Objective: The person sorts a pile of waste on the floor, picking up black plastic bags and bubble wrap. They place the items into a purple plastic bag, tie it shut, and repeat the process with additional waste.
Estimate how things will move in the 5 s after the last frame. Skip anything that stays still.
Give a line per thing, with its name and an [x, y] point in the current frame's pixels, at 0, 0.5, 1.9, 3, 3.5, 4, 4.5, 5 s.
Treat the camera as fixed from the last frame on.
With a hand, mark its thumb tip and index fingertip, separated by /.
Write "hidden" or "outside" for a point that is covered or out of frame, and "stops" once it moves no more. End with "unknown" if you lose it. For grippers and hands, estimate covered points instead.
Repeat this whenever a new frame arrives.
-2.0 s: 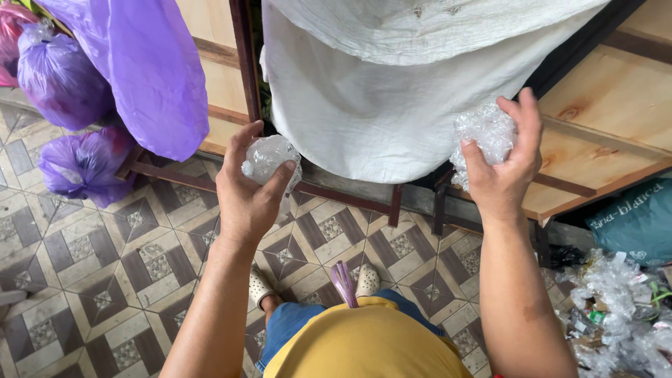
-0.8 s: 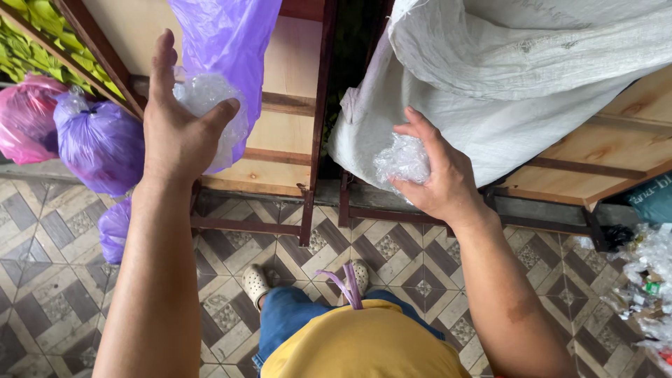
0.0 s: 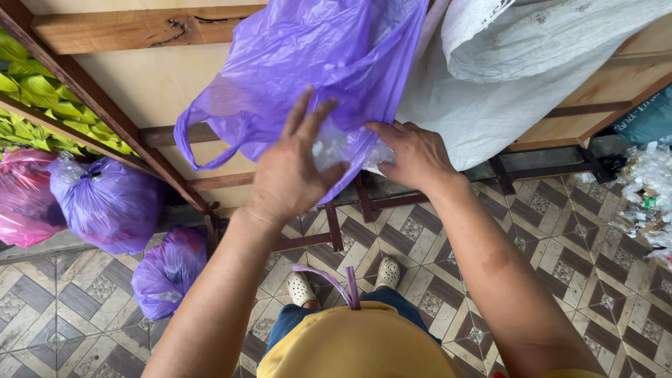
crumpled clear plastic wad: [334, 149] [333, 230] hidden hidden hidden hidden hidden hidden
crumpled bubble wrap wad: [377, 156] [378, 194] [447, 211] [303, 127] [313, 131] hidden hidden hidden
large open purple plastic bag: [315, 79] [332, 102] [335, 109] [266, 110] [298, 107] [343, 126] [348, 125] [348, 125]
left hand: [338, 174]/[322, 107] [347, 233]/[351, 189] [299, 132]/[290, 103] [268, 161]/[273, 176] [285, 159]/[288, 172] [303, 145]/[299, 144] [427, 207]/[433, 183] [567, 275]/[587, 264]
right hand: [383, 166]/[372, 124] [396, 203]/[357, 144] [435, 218]/[404, 173] [301, 100]/[293, 79] [316, 129]/[325, 85] [412, 224]/[412, 216] [493, 271]/[502, 255] [641, 354]/outside

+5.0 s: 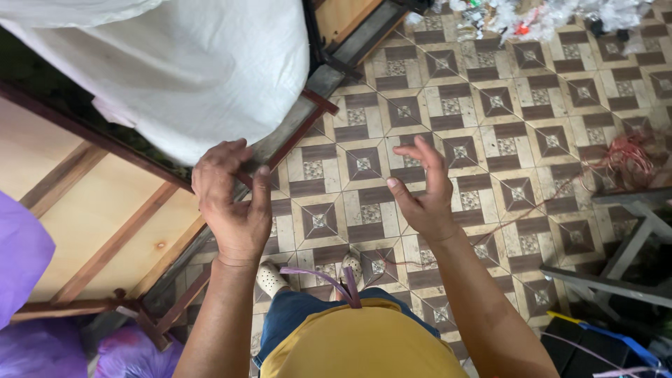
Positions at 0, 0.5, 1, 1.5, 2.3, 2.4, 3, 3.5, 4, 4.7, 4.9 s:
left hand: [262, 170]/[249, 154] [338, 124]/[334, 114] [362, 110]/[360, 104] [455, 105]/[453, 85] [565, 75]/[572, 63] [568, 67]/[573, 50] [603, 24]/[608, 6] [612, 12]/[621, 1] [617, 3]/outside outside outside
right hand: [389, 176]/[409, 145] [481, 165]/[495, 151] [496, 175]/[520, 159] [579, 182]/[618, 163] outside outside outside outside outside outside outside

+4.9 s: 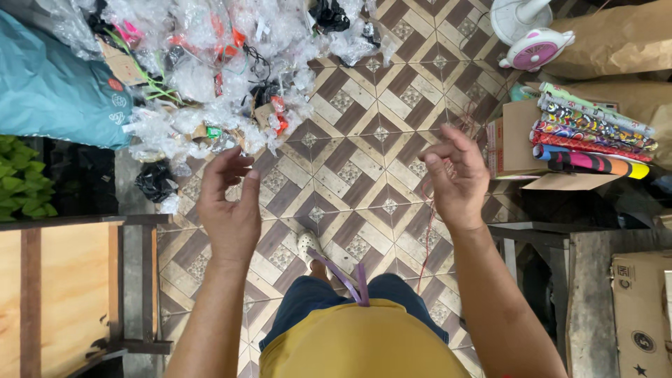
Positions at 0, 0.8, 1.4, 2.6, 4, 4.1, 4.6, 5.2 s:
crumpled black plastic bag: [330, 15] [330, 15] [330, 15] [330, 15] [330, 15] [180, 239] [187, 255] outside
left hand: [255, 174]/[247, 162] [237, 159]/[225, 144] [241, 158]/[228, 144] [227, 169]/[206, 159] outside outside outside outside
right hand: [427, 159]/[437, 137] [426, 129]/[435, 105] [439, 105]/[446, 83] [386, 96]/[388, 75] [206, 256]/[174, 212] [204, 256]/[172, 217] [163, 267]/[166, 268] [113, 352]/[121, 313]

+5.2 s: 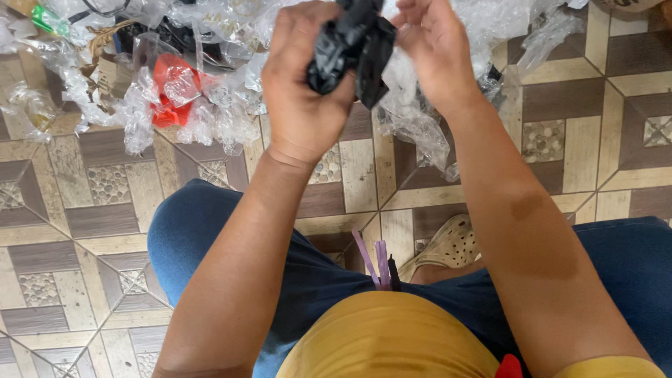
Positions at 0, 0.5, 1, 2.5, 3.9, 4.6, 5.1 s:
crumpled black plastic bag: [352, 50] [348, 39] [402, 30] outside outside outside outside
loose clear plastic and bubble wrap bunch: [412, 100] [462, 65] [561, 13] outside outside outside outside
left hand: [348, 69]/[339, 24] [347, 50]/[332, 8] [412, 26]/outside outside outside outside outside
right hand: [379, 48]/[390, 12] [426, 116]/[428, 71] [594, 9]/outside outside outside outside outside

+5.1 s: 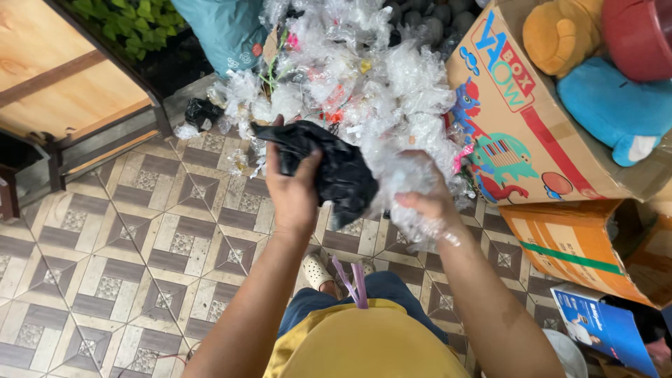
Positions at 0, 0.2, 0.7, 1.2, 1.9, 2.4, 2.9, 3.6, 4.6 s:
crumpled black plastic bag: [326, 166] [354, 165] [277, 163] [145, 183] [118, 174] [128, 159] [136, 144] [119, 147] [99, 153]
loose clear plastic and bubble wrap bunch: [410, 189] [395, 178] [341, 163] [341, 120] [308, 100] [310, 59] [311, 36] [301, 35] [278, 37]
left hand: [322, 154]/[308, 135] [360, 193]/[343, 138] [291, 184]/[260, 144] [167, 203]/[90, 152] [141, 194]/[25, 147] [154, 176]/[43, 135] [162, 163]/[59, 105] [148, 166]/[28, 123] [140, 169]/[28, 117]
right hand: [396, 198]/[395, 154] [376, 181]/[370, 145] [334, 174]/[324, 141] [323, 129]/[352, 64] [296, 121]/[347, 49] [297, 80]/[353, 1] [299, 61]/outside [291, 65]/outside [271, 64]/outside

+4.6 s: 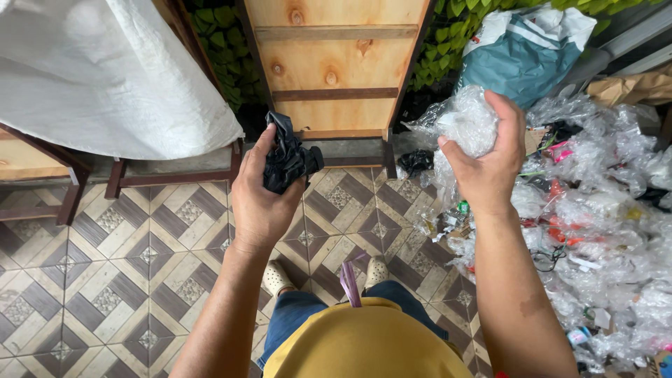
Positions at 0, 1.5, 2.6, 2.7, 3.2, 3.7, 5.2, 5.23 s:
crumpled black plastic bag: [288, 158] [231, 131] [124, 128] [112, 126] outside outside outside outside
loose clear plastic and bubble wrap bunch: [466, 126] [417, 99] [327, 87] [306, 88] [149, 103] [12, 112] outside outside
left hand: [302, 178]/[265, 118] [244, 155]/[165, 90] [150, 153]/[37, 85] [137, 155]/[37, 78] outside outside outside outside
right hand: [441, 139]/[487, 96] [394, 112]/[485, 60] [311, 106]/[370, 44] [295, 106]/[320, 46] [136, 122]/[167, 56] [42, 144]/outside outside outside

